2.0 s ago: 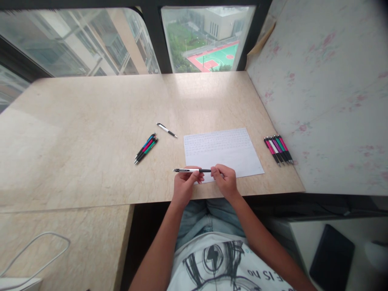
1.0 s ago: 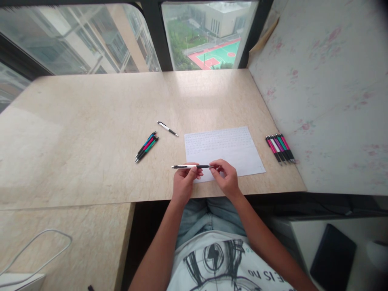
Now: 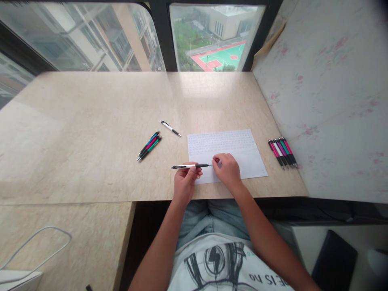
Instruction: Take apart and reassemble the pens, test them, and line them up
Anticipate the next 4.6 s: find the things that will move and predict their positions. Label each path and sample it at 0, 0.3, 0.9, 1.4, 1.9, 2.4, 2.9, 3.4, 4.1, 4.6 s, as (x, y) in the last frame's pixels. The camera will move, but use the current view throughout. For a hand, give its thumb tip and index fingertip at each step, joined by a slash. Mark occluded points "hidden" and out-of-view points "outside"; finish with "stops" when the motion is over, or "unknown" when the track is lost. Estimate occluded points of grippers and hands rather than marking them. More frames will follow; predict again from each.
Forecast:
black rubber pen grip: (202, 166) (200, 165) (207, 168) (218, 167) (217, 155) stops
right hand: (215, 161)/(213, 161) (212, 159)/(209, 160) (210, 166)/(208, 174) (222, 170)/(219, 167) (217, 159)/(216, 156) (211, 164)/(210, 174) (212, 169)/(211, 179) (213, 168)/(211, 177) (212, 169)/(212, 164) (213, 168)/(211, 165)

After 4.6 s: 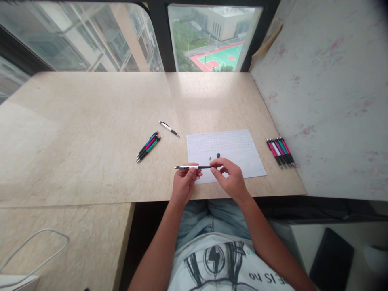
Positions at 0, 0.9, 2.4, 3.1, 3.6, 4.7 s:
black plastic pen tube: (205, 167) (200, 167) (219, 157) (211, 158) stops
right hand: (212, 168)/(210, 165) (207, 167)/(205, 164) (226, 160)/(225, 162) (212, 162)/(210, 173) (210, 170)/(209, 172) (210, 170)/(208, 172)

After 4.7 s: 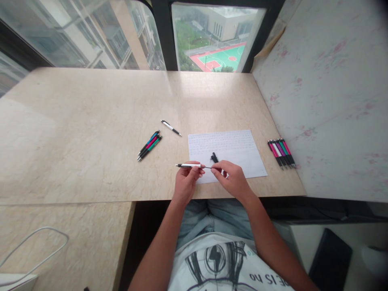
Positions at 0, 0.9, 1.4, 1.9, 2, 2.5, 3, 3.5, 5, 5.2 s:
white pen barrel with black clip: (190, 166) (188, 165) (192, 166) (194, 168) (191, 167) (190, 167) (191, 165) (206, 166) (228, 158) (228, 158)
thin black ink refill: (208, 167) (220, 158) stops
left hand: (198, 166)/(199, 164) (194, 165)/(195, 163) (199, 168)/(200, 165) (203, 169)/(203, 166) (200, 168)/(200, 165) (199, 168)/(199, 165) (199, 168)/(201, 167) (207, 172)/(206, 169) (209, 173)/(211, 177) (208, 172)/(210, 176)
right hand: (212, 170)/(210, 172) (227, 163)/(227, 167) (207, 164)/(202, 166) (207, 166)/(206, 167) (211, 165)/(210, 165) (224, 159)/(220, 156) (223, 160)/(218, 158) (205, 168)/(201, 166) (216, 172)/(224, 182) (216, 172)/(224, 182)

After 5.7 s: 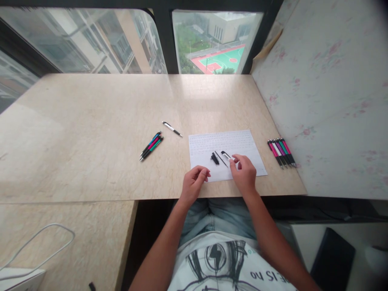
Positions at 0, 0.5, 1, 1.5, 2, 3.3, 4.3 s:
white pen barrel with black clip: (228, 157) (211, 159) (195, 165) (187, 163) stops
thin black ink refill: (221, 159) (221, 159) (221, 159) (221, 159) (221, 159) (220, 158) (214, 167)
left hand: (206, 170)/(209, 175) (204, 169)/(206, 169) (197, 166)/(200, 167) (188, 163)/(192, 165) (190, 163)/(194, 165) (186, 163)/(189, 163) (187, 163)/(190, 163)
right hand: (232, 161)/(230, 159) (218, 166)/(218, 167) (223, 162)/(218, 161) (225, 159)/(220, 158) (222, 159)/(219, 159) (228, 164)/(227, 163) (227, 170)/(226, 171)

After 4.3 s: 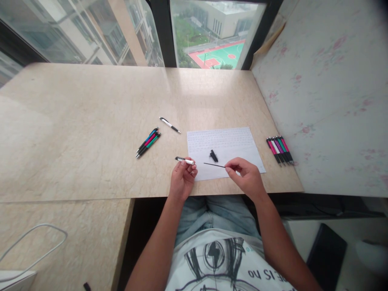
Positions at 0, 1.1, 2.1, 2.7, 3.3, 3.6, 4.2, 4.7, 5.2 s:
thin black ink refill: (215, 165) (207, 167) stops
left hand: (186, 160)/(189, 160) (196, 165)/(195, 162) (192, 163)/(193, 161) stops
right hand: (227, 168)/(226, 169) (216, 167)/(213, 164) (222, 158)/(220, 158) (224, 167)/(223, 169) (222, 168)/(221, 170) (221, 169)/(220, 170) (214, 168)/(213, 170) (218, 164)/(213, 149) (219, 161)/(212, 151)

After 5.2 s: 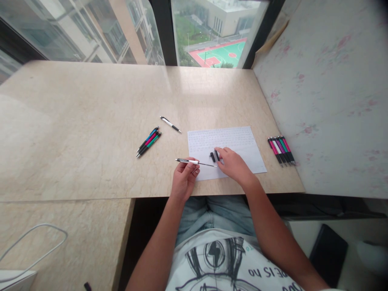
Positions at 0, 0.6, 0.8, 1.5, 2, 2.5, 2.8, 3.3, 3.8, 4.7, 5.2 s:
black plastic pen tube: (217, 155) (221, 162) (223, 165) (207, 164) (210, 167) (210, 167) (209, 166) (208, 167) (209, 167) (211, 168) (205, 165)
left hand: (193, 163)/(193, 160) (193, 163)/(193, 159) (193, 163)/(192, 159) (194, 163)/(194, 160) (199, 167)/(200, 164) (199, 166)/(199, 164) (199, 166)/(199, 163) (199, 166)/(199, 164) (199, 167)/(200, 164) (199, 166)/(199, 164) (194, 163)/(195, 161)
right hand: (220, 161)/(213, 150) (230, 161)/(224, 162) (232, 164)/(227, 163) (213, 166)/(210, 165) (217, 162)/(216, 175) (216, 163)/(217, 175) (214, 166)/(214, 169) (212, 167)/(213, 172) (213, 166)/(215, 177) (223, 155)/(218, 171) (214, 160)/(216, 159)

